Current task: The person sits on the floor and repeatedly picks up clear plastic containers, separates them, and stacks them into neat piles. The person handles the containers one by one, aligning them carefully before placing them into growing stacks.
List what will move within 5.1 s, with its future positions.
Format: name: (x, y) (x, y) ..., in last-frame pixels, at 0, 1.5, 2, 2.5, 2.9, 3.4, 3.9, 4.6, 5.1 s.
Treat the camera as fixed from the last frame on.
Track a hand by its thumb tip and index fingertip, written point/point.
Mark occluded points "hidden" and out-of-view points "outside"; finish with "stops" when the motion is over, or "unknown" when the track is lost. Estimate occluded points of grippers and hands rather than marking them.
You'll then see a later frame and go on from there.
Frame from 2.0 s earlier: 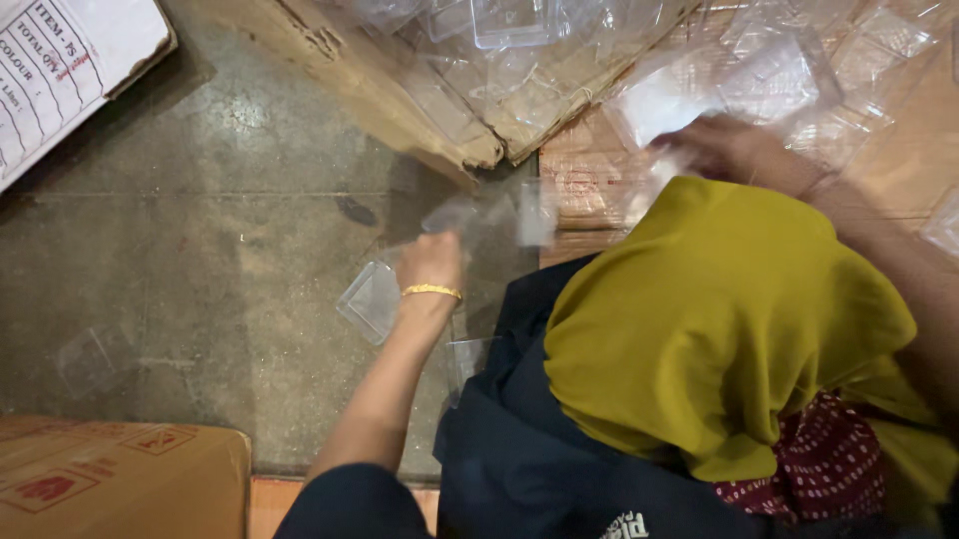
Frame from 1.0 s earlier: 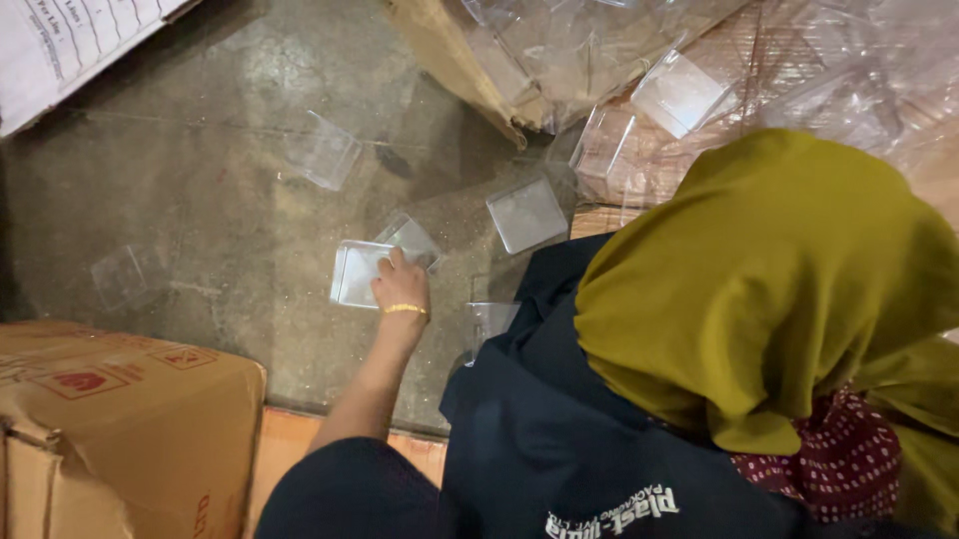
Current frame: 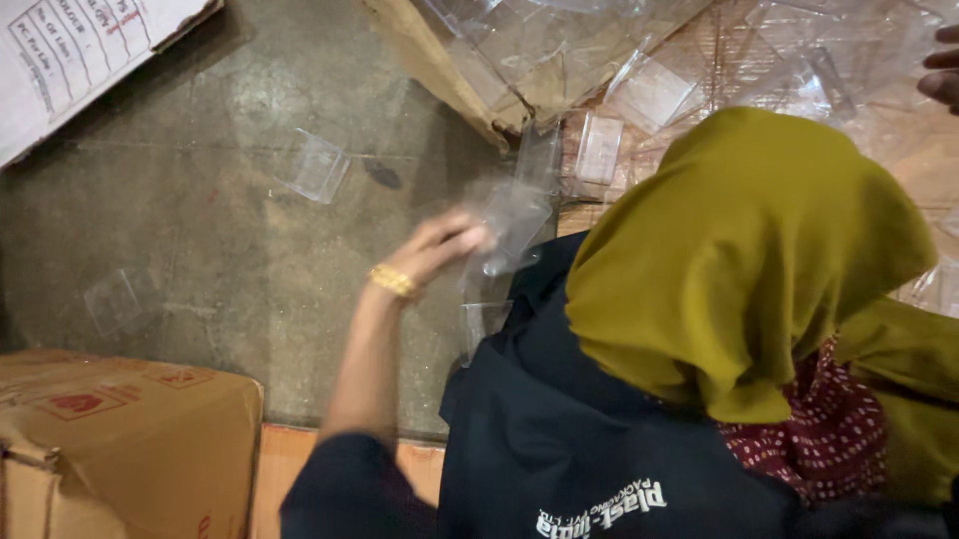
clear square plastic container: (506, 222) (868, 186) stops
clear square plastic container: hidden hidden hidden hidden hidden (945, 214) (925, 328) (866, 333) (943, 343)
clear square plastic lid: hidden hidden hidden hidden hidden hidden outside (937, 368) outside
left hand: (483, 233)/(491, 231) (523, 158)/(529, 109) (634, 258)/(625, 234) (685, 237)/(667, 222) (461, 236)/(456, 227) (858, 160)/(863, 160) (828, 292)/(829, 274) (807, 262)/(816, 294) (854, 294)/(850, 290)
right hand: (884, 88)/(912, 39) (861, 259)/(881, 235) (888, 257)/(915, 244) (904, 246)/(931, 230) (913, 248)/(936, 235) (948, 315)/outside (949, 361)/outside (854, 371)/(914, 341) (841, 421)/outside

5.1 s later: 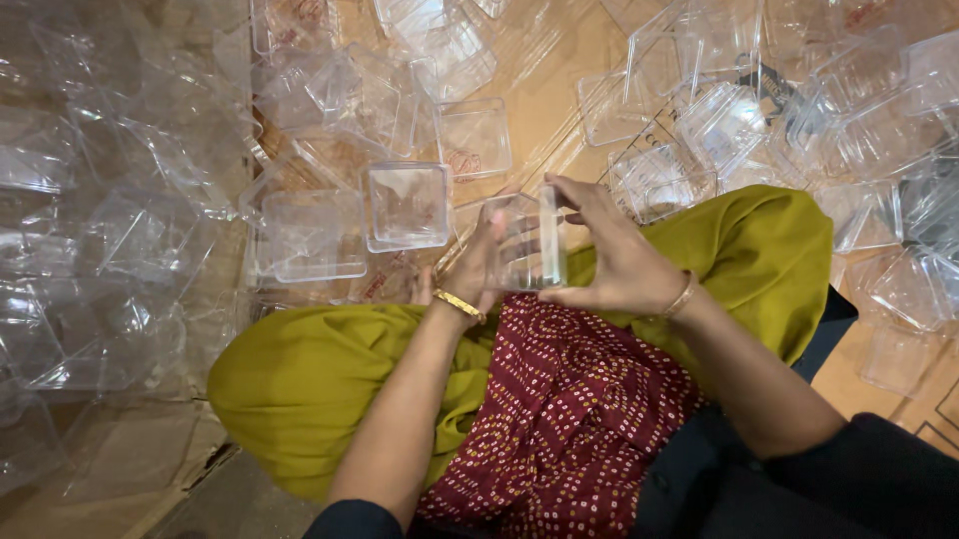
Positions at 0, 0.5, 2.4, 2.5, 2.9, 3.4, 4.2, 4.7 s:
clear square plastic container: (517, 243) (516, 249) (574, 186) stops
clear square plastic lid: (550, 235) (550, 248) (573, 179) stops
clear square plastic container: hidden hidden (482, 239) (497, 237) (478, 243) (495, 240) (494, 249) (497, 260)
clear square plastic lid: hidden hidden hidden hidden (510, 228) (537, 223) (522, 243) (521, 256)
left hand: (499, 213)/(513, 189) (501, 218)/(522, 194) (449, 223)/(436, 208) (460, 228)/(455, 199) (441, 212)/(483, 192) (449, 204)/(493, 189) (465, 207)/(504, 196) (480, 213)/(491, 180)
right hand: (546, 298)/(553, 174) (538, 312)/(538, 193) unknown

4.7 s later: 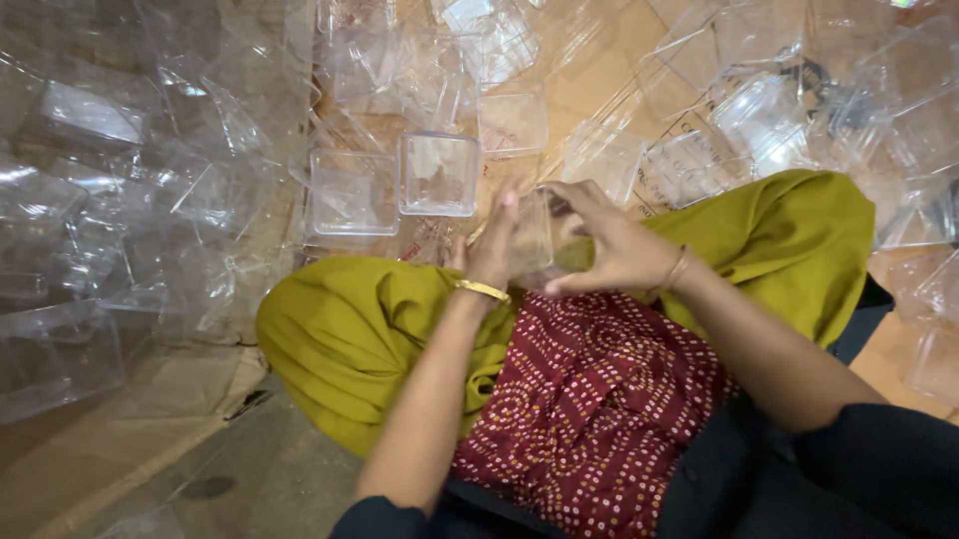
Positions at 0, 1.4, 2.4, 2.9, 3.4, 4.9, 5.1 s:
clear square plastic container: (439, 174) (439, 174) (439, 174) (439, 174) (439, 174) (457, 199) (443, 193)
clear square plastic container: (524, 237) (612, 164) (612, 164) (612, 164) (612, 164) hidden hidden
clear square plastic lid: (548, 234) (614, 158) (614, 158) (614, 158) (614, 158) hidden hidden
clear square plastic container: hidden (495, 108) (507, 228) (513, 232) (517, 232) (618, 159) (618, 159)
clear square plastic lid: hidden hidden (544, 226) (550, 226) (549, 231) (621, 152) (621, 152)
left hand: (511, 191)/(524, 165) (474, 94)/(441, 72) (471, 193)/(523, 185) (473, 193)/(521, 191) (482, 195)/(529, 196) (471, 184)/(404, 138) (441, 180)/(431, 138)
right hand: (549, 290)/(543, 186) (641, 69)/(695, 4) (542, 287)/(537, 162) (547, 287)/(547, 169) (545, 291)/(542, 175) (709, 168)/(704, 152) (788, 108)/(778, 95)

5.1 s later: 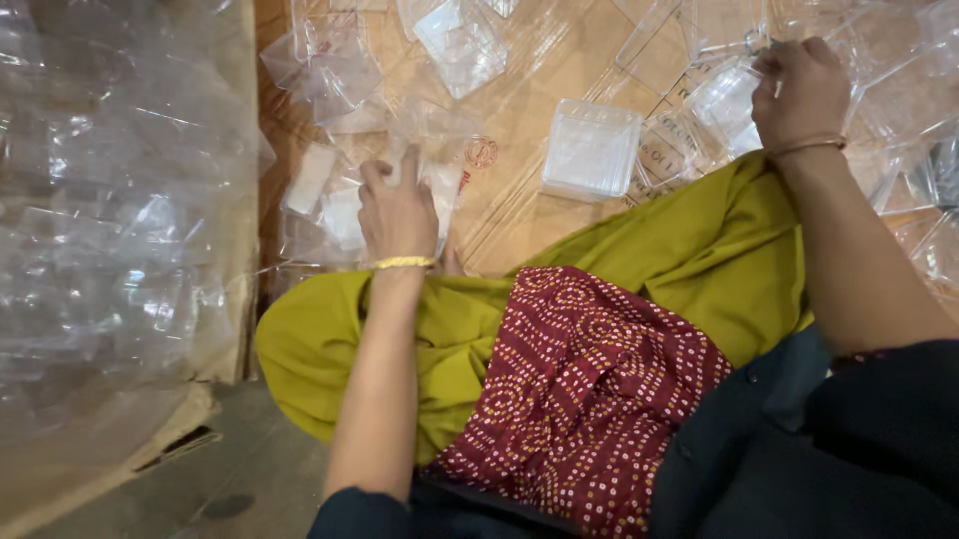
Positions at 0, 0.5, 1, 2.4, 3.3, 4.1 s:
clear square plastic container: (426, 198) (417, 187) (368, 193) (424, 202) (461, 216) (461, 232)
clear square plastic lid: hidden hidden (467, 180) (464, 168) (494, 204) (486, 224)
left hand: (427, 188)/(415, 149) (457, 210)/(385, 147) (345, 215)/(320, 133) (370, 168)/(427, 152) (419, 182)/(463, 167) (500, 284)/(453, 164)
right hand: (758, 87)/(747, 77) (684, 128)/(676, 81) (471, 221)/(469, 163) (480, 242)/(461, 107) (493, 275)/(470, 146) (509, 290)/(479, 172)

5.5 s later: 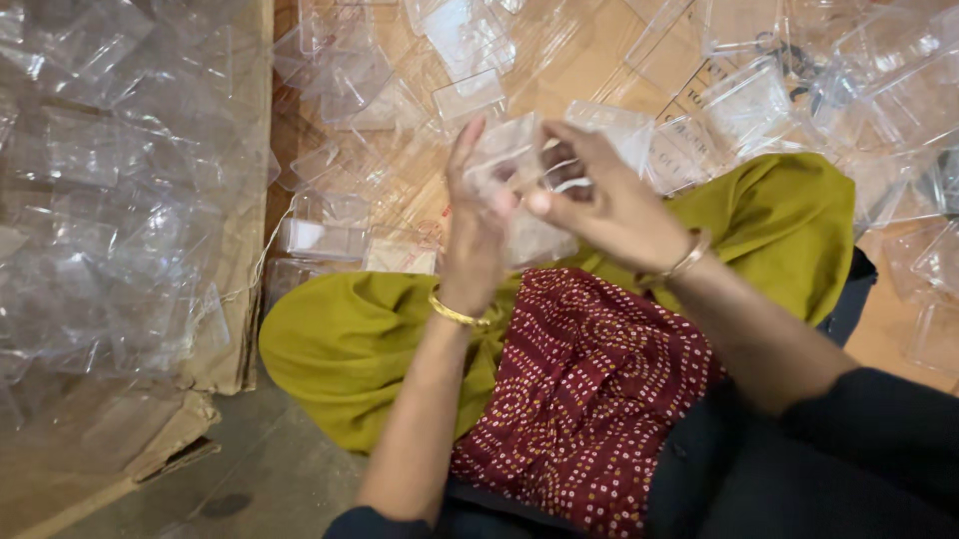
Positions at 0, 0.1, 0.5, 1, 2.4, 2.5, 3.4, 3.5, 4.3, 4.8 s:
clear square plastic container: (502, 168) (489, 185) (499, 215) (512, 235) (610, 152) (603, 144) (612, 150) stops
clear square plastic lid: (539, 202) (537, 210) (577, 201) (548, 226) (646, 152) (637, 144) (615, 143) stops
clear square plastic container: hidden hidden hidden hidden hidden hidden (444, 211) (476, 242) (488, 298) (497, 299)
clear square plastic lid: hidden hidden hidden hidden hidden hidden (820, 39) (825, 72) (557, 295) (542, 293)
left hand: (497, 200)/(472, 126) (467, 193)/(462, 144) (434, 188)/(481, 156) (479, 196)/(515, 163) (487, 163)/(495, 134) (498, 172)/(500, 167) (406, 170)/(420, 163) (435, 198)/(454, 176) (421, 265)/(495, 235) (462, 260)/(509, 226)
right hand: (537, 202)/(550, 122) (533, 201)/(540, 136) (579, 293)/(581, 106) (564, 314)/(537, 155) (620, 227)/(640, 92) (612, 202)/(620, 86) (776, 71)/outside (791, 108)/(906, 2) (551, 367)/(541, 211) (546, 370)/(529, 214)

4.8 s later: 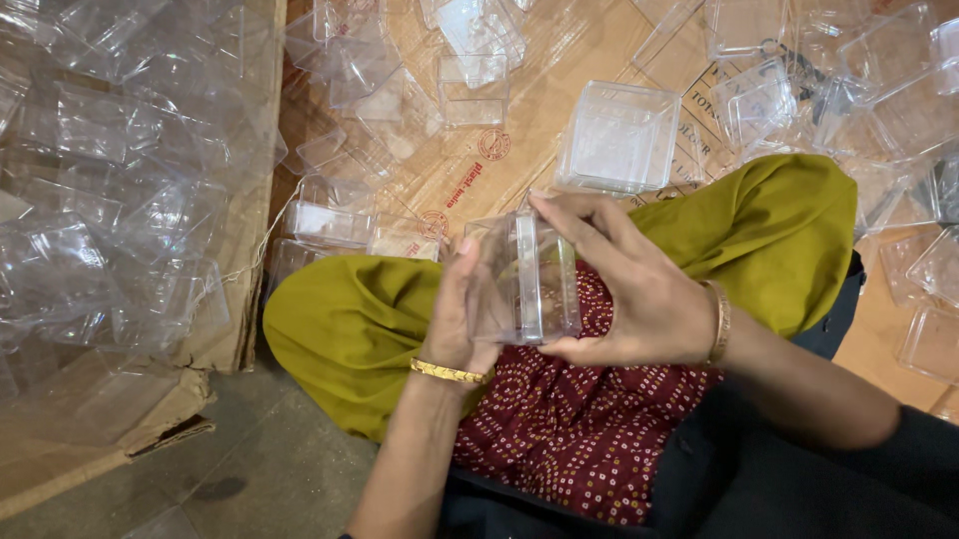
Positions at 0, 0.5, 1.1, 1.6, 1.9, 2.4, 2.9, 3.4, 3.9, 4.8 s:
clear square plastic container: (503, 281) (508, 289) (531, 252) (636, 135) stops
clear square plastic lid: (548, 275) (552, 283) (574, 250) (642, 129) stops
clear square plastic container: hidden hidden hidden (539, 219) (526, 224) (466, 197) (465, 184) stops
clear square plastic container: hidden hidden hidden hidden hidden hidden (413, 153) (463, 271) (492, 282) (511, 304)
clear square plastic lid: hidden hidden hidden hidden hidden (801, 93) (886, 163) (509, 271) (534, 278) (549, 297)
left hand: (470, 242)/(515, 215) (477, 245)/(519, 231) (479, 224)/(488, 200) (539, 227)/(516, 179) (518, 221)/(485, 181) (428, 163)/(412, 141) (407, 154)/(381, 113) (424, 254)/(466, 233) (451, 261)/(499, 228) (553, 394)/(496, 216)
right hand: (549, 354)/(540, 195) (556, 373)/(550, 209) (567, 334)/(572, 170) (703, 133)/(743, 6) (652, 192)/(646, 126) (764, 121)/(871, 36) (761, 245)/(876, 109) (510, 335)/(511, 198) (535, 353)/(531, 202) (560, 376)/(544, 229)

